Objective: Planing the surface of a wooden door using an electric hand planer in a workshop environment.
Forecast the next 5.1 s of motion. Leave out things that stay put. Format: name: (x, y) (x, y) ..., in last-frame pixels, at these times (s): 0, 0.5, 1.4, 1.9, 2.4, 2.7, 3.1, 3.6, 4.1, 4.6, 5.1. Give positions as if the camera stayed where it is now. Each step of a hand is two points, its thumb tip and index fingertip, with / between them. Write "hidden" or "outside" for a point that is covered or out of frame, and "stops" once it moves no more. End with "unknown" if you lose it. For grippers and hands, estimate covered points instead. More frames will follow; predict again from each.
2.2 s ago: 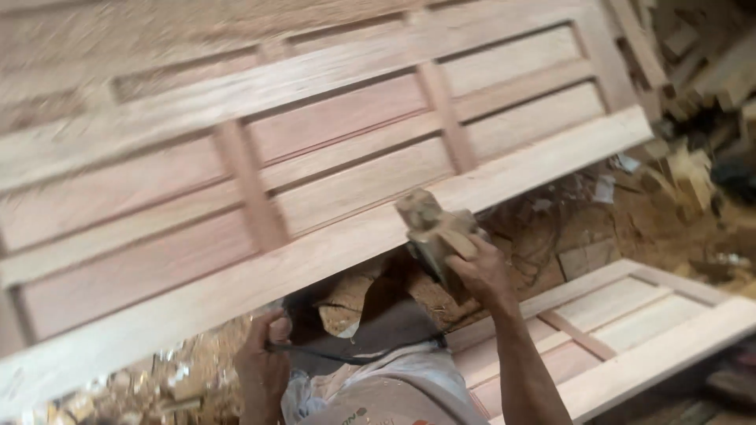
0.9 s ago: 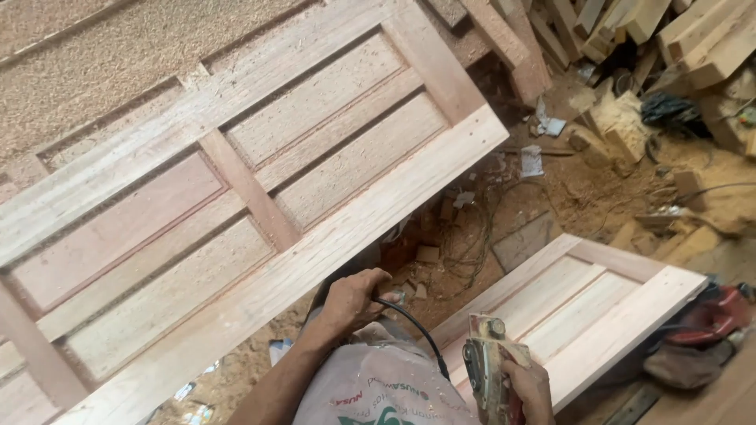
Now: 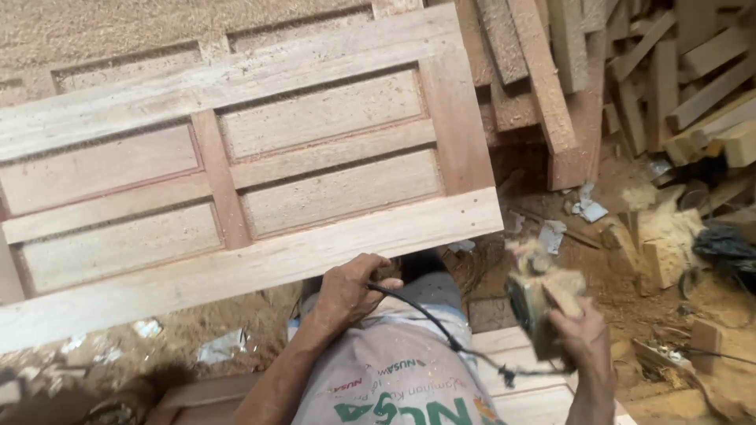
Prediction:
electric hand planer: (543, 301) (560, 200) (429, 211) (507, 203) (508, 197) (476, 204) (404, 219) (314, 244) (224, 273) (149, 298) (51, 319)
black power cord: (446, 336) (532, 289) (514, 300) (539, 293) (529, 282) (503, 289) (427, 324) (323, 368) (240, 415) outside outside
left hand: (400, 284)/(387, 268) (470, 278)/(447, 262) (444, 282)/(426, 278) (473, 279)/(455, 281) (470, 276)/(448, 280) (447, 284)/(429, 290) (364, 319)/(358, 327) (274, 367)/(269, 373) (201, 423)/outside outside outside
right hand: (549, 316)/(561, 300) (580, 226)/(573, 204) (443, 236)/(437, 219) (529, 232)/(520, 212) (542, 223)/(539, 208) (505, 226)/(503, 210) (434, 234)/(431, 221) (339, 258)/(336, 244) (241, 283)/(242, 265) (160, 305)/(163, 289) (59, 327)/(68, 310)

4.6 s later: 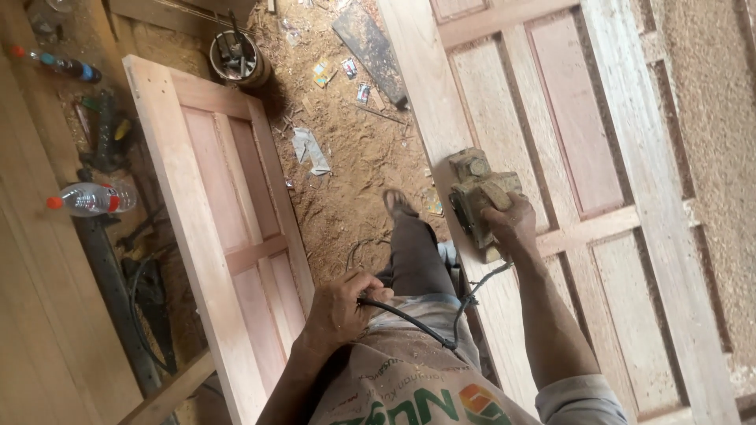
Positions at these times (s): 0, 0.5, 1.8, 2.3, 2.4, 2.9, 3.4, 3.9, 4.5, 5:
electric hand planer: (482, 201) (456, 107) outside outside outside outside (478, 159) (463, 282) (479, 311) (436, 415)
black power cord: (435, 335) (400, 185) outside outside outside outside (376, 108) (383, 198) (397, 237) (393, 314)
left hand: (392, 291)/(381, 289) (348, 131)/(345, 138) outside outside outside outside (409, 20)/(428, 16) (410, 89)/(427, 58) (408, 134)/(446, 112) (439, 228)/(470, 237)
right hand: (480, 217)/(489, 211) (453, 121)/(463, 121) outside outside outside outside (454, 170)/(476, 166) (451, 285)/(456, 307) (478, 319)/(484, 337) outside

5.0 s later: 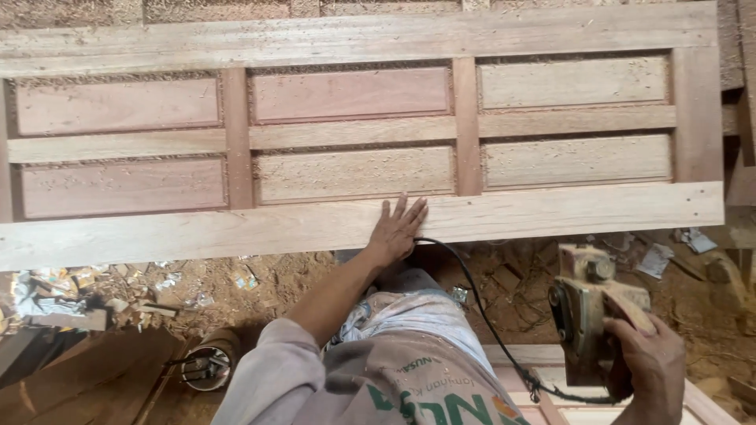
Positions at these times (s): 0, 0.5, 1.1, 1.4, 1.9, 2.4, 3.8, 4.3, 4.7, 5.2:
electric hand planer: (598, 314) (634, 373) (663, 398) (701, 361) outside outside (716, 130) (725, 60) (739, 14) outside
black power cord: (482, 309) (532, 325) (502, 327) (531, 306) (704, 203) (646, 191) (577, 177) (577, 180) (586, 171) (614, 195)
left hand: (410, 234)/(428, 205) (475, 219)/(475, 183) (379, 249)/(377, 256) (392, 231)/(393, 238) (633, 90)/(604, 105) (578, 75)/(560, 87) (519, 66)/(496, 79) (517, 71)/(492, 84) (532, 63)/(505, 76) (557, 75)/(531, 78)
right hand: (609, 320)/(624, 312) (649, 378)/(660, 374) (685, 400)/(690, 399) (718, 360)/(719, 356) outside outside (715, 146)/(723, 144) (723, 71)/(728, 74) (748, 20)/(742, 13) outside

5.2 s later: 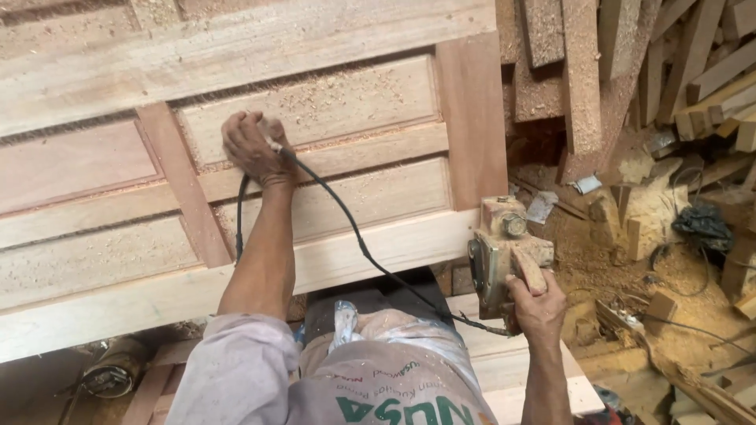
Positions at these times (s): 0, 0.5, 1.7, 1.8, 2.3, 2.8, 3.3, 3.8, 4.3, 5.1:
electric hand planer: (508, 254) (498, 237) (486, 23) (498, 51) (517, 239) (510, 145) (497, 14) (570, 112) (579, 28) (468, 20)
black power cord: (365, 251) (368, 239) (363, 232) (354, 240) (383, 231) (370, 235) (383, 230) (426, 204) (480, 160) (454, 173)
left hand: (271, 121)/(255, 116) (277, 113)/(258, 114) (275, 114)/(265, 115) (275, 114)/(265, 115) (286, 113)/(260, 115) (284, 115)/(260, 118) (285, 119)/(263, 122) (315, 118)/(298, 112) (357, 116)/(335, 113) (354, 114)/(331, 113)
right hand: (505, 275)/(517, 281) (495, 263)/(507, 262) (496, 19)/outside (504, 70)/(510, 54) (514, 263)/(527, 262) (510, 162)/(523, 162) (497, 15)/outside (583, 119)/(594, 106) (614, 51)/(610, 12) (505, 36)/(499, 13)

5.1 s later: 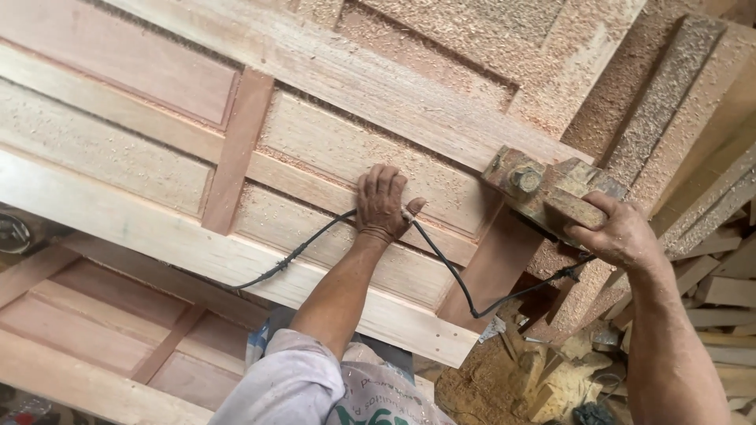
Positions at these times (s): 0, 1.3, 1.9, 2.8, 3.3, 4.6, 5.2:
electric hand planer: (553, 195) (313, 96) (181, 38) (363, 128) (346, 105) outside outside
black power cord: (468, 301) (233, 254) (117, 164) (229, 235) (273, 227) (54, 168) outside
left hand: (422, 200)/(403, 181) (152, 162)/(164, 173) outside (145, 118)/(137, 101) (185, 124)/(170, 110) (32, 87)/(39, 81) outside
right hand: (572, 230)/(577, 206) (331, 121)/(338, 101) (190, 54)/(204, 33) (372, 155)/(393, 114) (361, 142)/(372, 115) outside outside

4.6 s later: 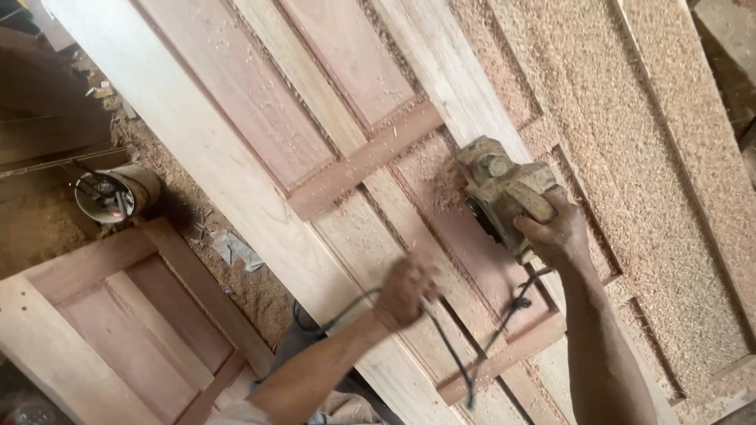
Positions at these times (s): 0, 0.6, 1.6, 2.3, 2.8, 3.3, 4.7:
electric hand planer: (508, 195) (430, 73) (495, 179) (386, 0) outside outside outside
black power cord: (468, 384) (404, 305) (425, 326) (342, 222) (265, 106) (273, 48) (266, 95)
left hand: (444, 279)/(436, 263) (347, 185)/(336, 168) (384, 195)/(376, 169) (287, 106)/(275, 90) outside outside outside
right hand: (510, 221)/(523, 212) (429, 100)/(448, 97) (497, 214)/(510, 202) (400, 14)/(413, 15) outside outside outside

